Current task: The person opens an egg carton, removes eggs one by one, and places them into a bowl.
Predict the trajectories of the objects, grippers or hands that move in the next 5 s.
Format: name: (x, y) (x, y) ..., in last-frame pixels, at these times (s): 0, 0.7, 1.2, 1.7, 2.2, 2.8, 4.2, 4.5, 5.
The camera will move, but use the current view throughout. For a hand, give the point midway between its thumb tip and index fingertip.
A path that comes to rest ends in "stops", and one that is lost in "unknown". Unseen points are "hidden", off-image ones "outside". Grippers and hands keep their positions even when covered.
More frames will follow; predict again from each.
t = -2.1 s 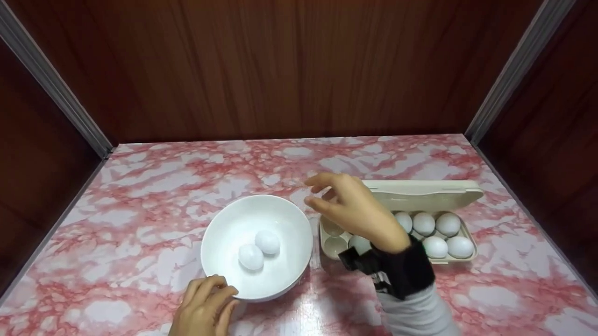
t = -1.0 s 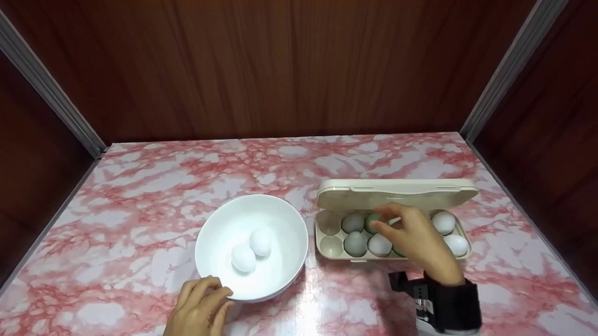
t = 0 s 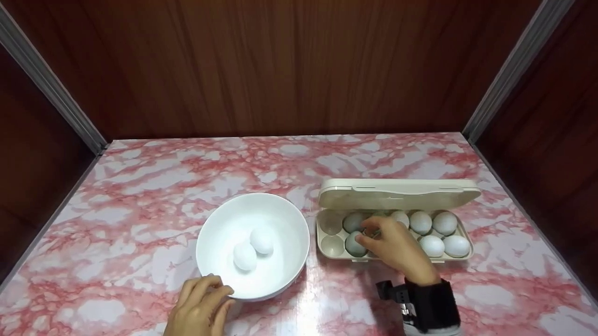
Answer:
grey egg: (355, 245) (355, 245) (354, 243) (354, 243) (354, 243) (354, 242) (352, 234) (349, 233) (340, 229)
right hand: (361, 229) (355, 234) (356, 239) (357, 240) (356, 240) (356, 240) (352, 230) (349, 229) (341, 225)

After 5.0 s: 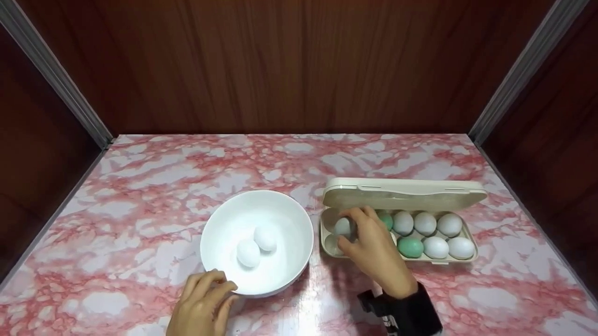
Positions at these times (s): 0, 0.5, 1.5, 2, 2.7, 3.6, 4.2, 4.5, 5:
grey egg: (345, 228) (336, 224) (314, 214) (302, 209) (289, 201) (275, 190) (268, 190) (266, 191) (259, 194)
right hand: (345, 224) (337, 220) (317, 209) (303, 204) (291, 197) (277, 186) (271, 185) (270, 187) (263, 193)

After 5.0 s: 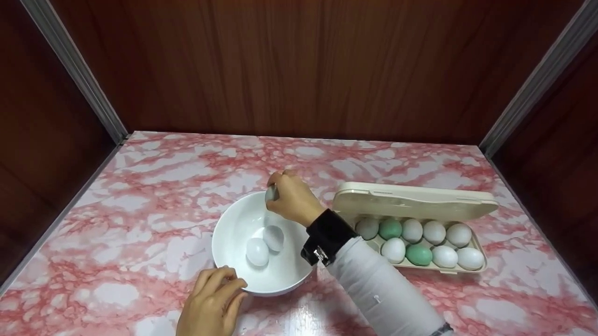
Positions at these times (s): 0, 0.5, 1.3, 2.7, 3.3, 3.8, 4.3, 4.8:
grey egg: (272, 194) (268, 202) (267, 218) (266, 227) (262, 233) stops
right hand: (275, 193) (274, 200) (274, 213) (271, 215) (279, 199) (312, 192) (340, 195) (351, 211)

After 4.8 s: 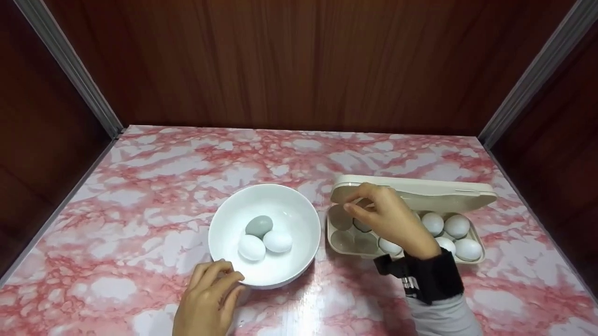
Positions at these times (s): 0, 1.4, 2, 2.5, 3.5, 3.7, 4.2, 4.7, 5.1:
grey egg: (362, 225) (363, 221) (361, 221) (361, 220) (363, 220) (363, 221) (367, 216) (366, 212) (358, 214)
right hand: (348, 203) (369, 217) (369, 216) (368, 223) (366, 215) (367, 213) (370, 208) (370, 206) (362, 207)

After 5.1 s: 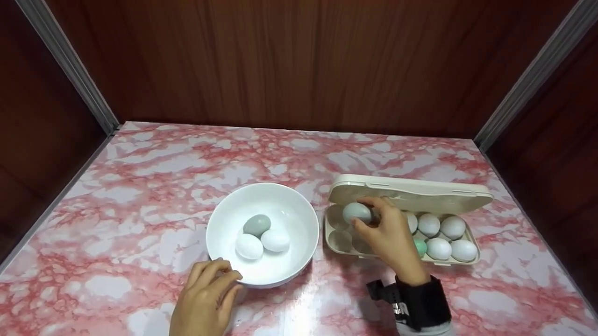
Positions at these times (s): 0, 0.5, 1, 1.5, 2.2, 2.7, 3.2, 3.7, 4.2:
grey egg: (357, 214) (338, 212) (312, 203) (289, 190) (268, 184) (266, 194) (268, 206) (272, 220) (275, 226)
right hand: (360, 208) (340, 207) (315, 198) (291, 185) (270, 177) (268, 189) (272, 201) (278, 215) (281, 219)

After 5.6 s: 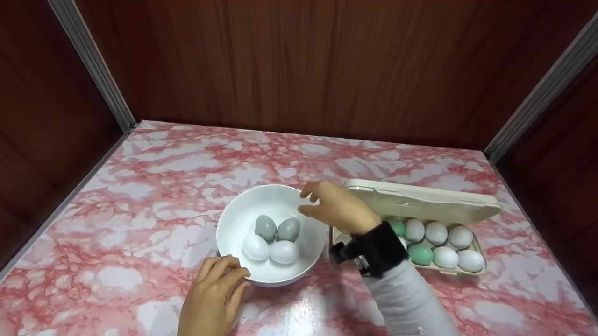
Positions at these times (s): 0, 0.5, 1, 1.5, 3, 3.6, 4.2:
right hand: (304, 201) (339, 191) (403, 200) (422, 221) (397, 239) (396, 242) (399, 244)

